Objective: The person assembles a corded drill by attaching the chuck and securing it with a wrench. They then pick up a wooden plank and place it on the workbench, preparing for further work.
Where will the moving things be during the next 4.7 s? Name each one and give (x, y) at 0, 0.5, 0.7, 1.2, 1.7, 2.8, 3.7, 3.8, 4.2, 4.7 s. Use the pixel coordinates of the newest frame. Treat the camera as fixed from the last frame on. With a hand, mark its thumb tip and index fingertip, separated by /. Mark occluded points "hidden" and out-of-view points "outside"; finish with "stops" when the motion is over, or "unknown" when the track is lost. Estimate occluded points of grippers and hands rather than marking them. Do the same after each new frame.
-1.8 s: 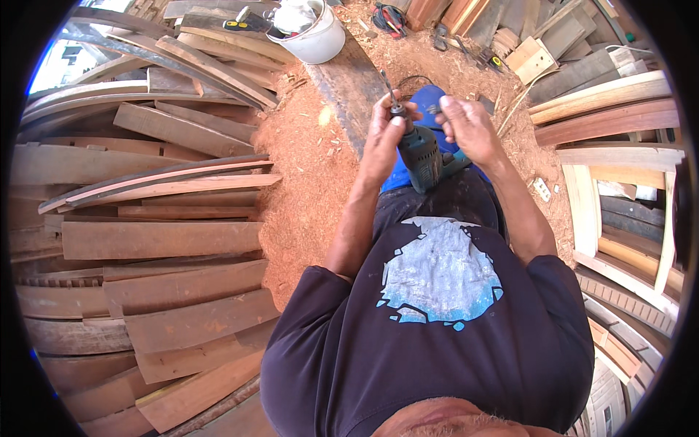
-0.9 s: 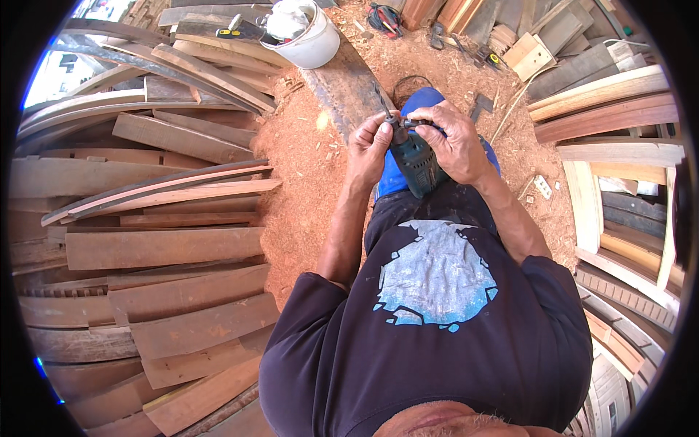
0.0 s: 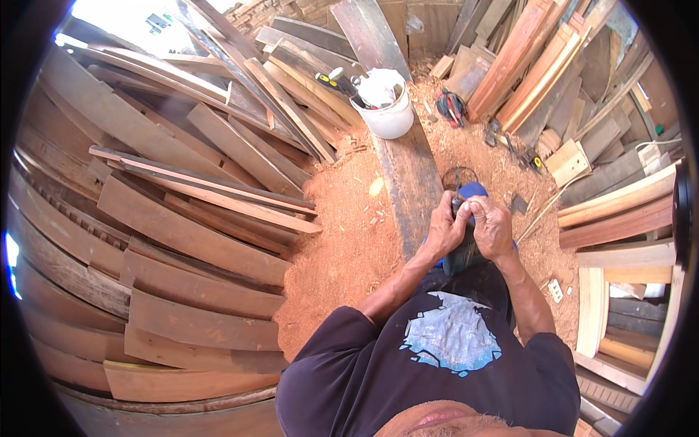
left hand: (468, 204)/(462, 202) (471, 207)/(463, 205) (466, 206)/(460, 203) (441, 201)/(457, 199) (447, 202)/(457, 194) (455, 203)/(458, 201) (459, 204)/(455, 205) (458, 202)/(455, 203) (450, 210)/(454, 197) (440, 201)/(453, 196)
right hand: (474, 203)/(471, 203) (479, 201)/(474, 211) (476, 203)/(470, 208) (480, 208)/(475, 202) (486, 214)/(487, 206) (468, 220)/(469, 208) (468, 207)/(464, 207) (469, 206)/(463, 205) (479, 212)/(478, 198) (468, 213)/(468, 203)

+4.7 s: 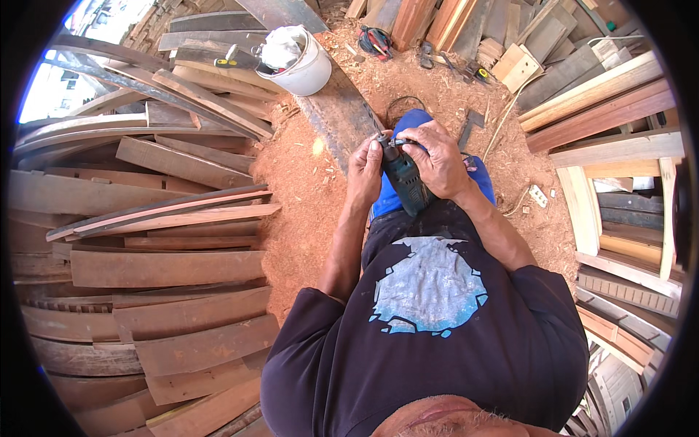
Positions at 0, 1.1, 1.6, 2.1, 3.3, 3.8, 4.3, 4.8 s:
dark teal corded drill: (406, 180) (411, 197) (412, 200) (410, 185) (410, 187) (411, 183) stops
left hand: (374, 142)/(389, 133) (397, 142)/(392, 141) (396, 144)/(391, 144) (393, 141)/(394, 136) (384, 150)/(390, 140) (385, 146)/(390, 137) (391, 147)/(394, 143) (394, 146)/(395, 146)

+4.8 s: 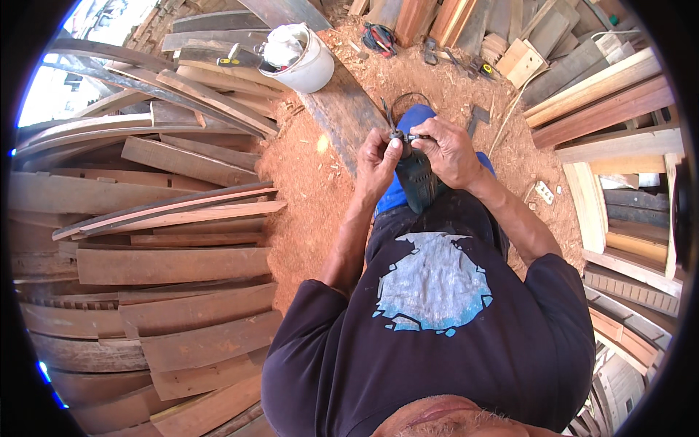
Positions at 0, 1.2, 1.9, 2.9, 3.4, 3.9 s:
dark teal corded drill: (416, 178) (426, 188) (415, 175) (413, 180) (422, 183) (428, 193)
small metal chuck key: (415, 137) hidden (430, 124) hidden hidden hidden
left hand: (397, 142)/(398, 142) (418, 130)/(405, 131) (398, 146)/(402, 129) (384, 134)/(400, 131) (409, 128)/(405, 129) (417, 129)/(410, 126)
right hand: (417, 144)/(417, 135) (426, 125)/(418, 129) (437, 127)/(434, 118) (413, 147)/(408, 135) (417, 138)/(413, 128) (427, 132)/(423, 129)

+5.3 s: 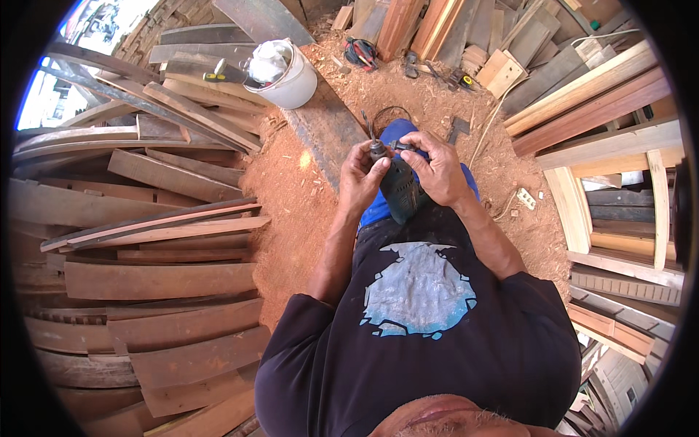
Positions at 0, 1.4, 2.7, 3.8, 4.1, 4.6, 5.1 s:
dark teal corded drill: (402, 188) (399, 191) (416, 193) (397, 188) (397, 189) (400, 189) (405, 194)
left hand: (386, 159)/(381, 145) (375, 153)/(380, 152) (425, 142)/(407, 144) (368, 149)/(376, 142) (371, 149)/(377, 143) (379, 150)/(383, 148) (391, 140)/(388, 143)
right hand: (405, 154)/(405, 141) (398, 159)/(398, 147) (433, 127)/(419, 137) (397, 153)/(395, 141) (396, 156)/(394, 144) (405, 156)/(396, 142) (395, 144)/(392, 138)

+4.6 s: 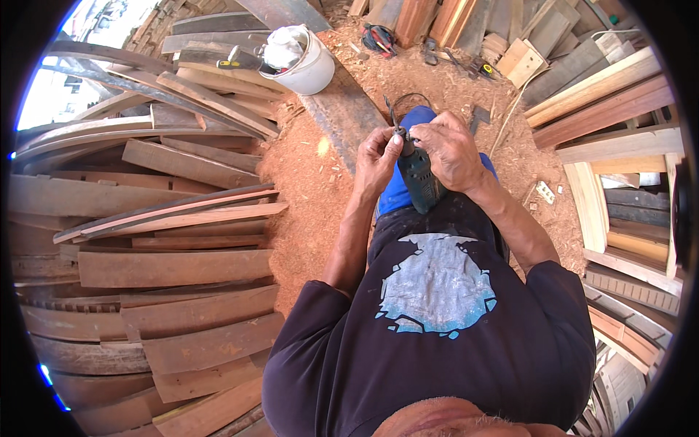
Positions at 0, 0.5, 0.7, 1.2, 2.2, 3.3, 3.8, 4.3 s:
dark teal corded drill: (419, 178) (424, 184) (422, 189) (423, 192) (415, 178) (424, 179) (427, 189) (429, 192)
left hand: (399, 138)/(403, 136) (411, 127)/(407, 131) (415, 130)/(409, 131) (415, 132)/(407, 132) (386, 136)/(394, 127) (409, 135)/(411, 136) (424, 129)/(416, 132) (424, 132)/(413, 135)
right hand: (425, 145)/(416, 130) (415, 132)/(412, 126) (420, 132)/(416, 129) (418, 133)/(414, 132) (414, 144)/(414, 130) (426, 143)/(424, 133) (431, 130)/(424, 129) (428, 131)/(422, 131)

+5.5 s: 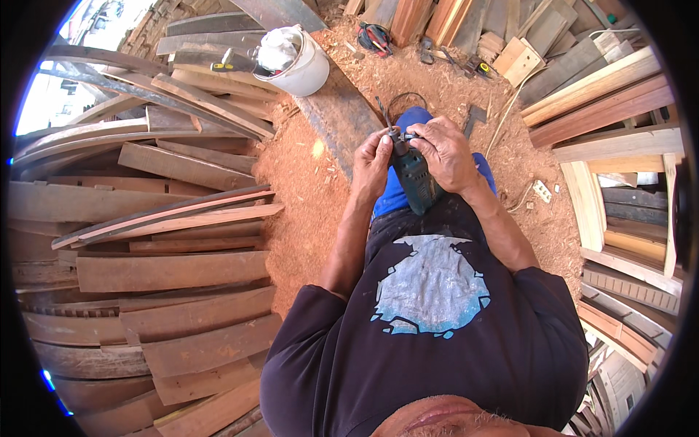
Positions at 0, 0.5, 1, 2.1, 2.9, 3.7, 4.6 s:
dark teal corded drill: (415, 178) (418, 180) (424, 191) (415, 178) (415, 177) (419, 187) (420, 199)
small metal chuck key: (411, 135) (415, 139) hidden (425, 128) (413, 136) hidden hidden
left hand: (386, 137)/(395, 130) (394, 141)/(399, 139) (419, 130)/(409, 135) (391, 134)/(397, 124) (387, 135)/(399, 128) (405, 133)/(406, 135) (410, 135)/(405, 138)
right hand: (414, 144)/(412, 131) (420, 147)/(416, 132) (426, 130)/(419, 131) (431, 131)/(429, 120) (420, 143)/(418, 131) (415, 144)/(412, 131) (413, 140)/(411, 135)

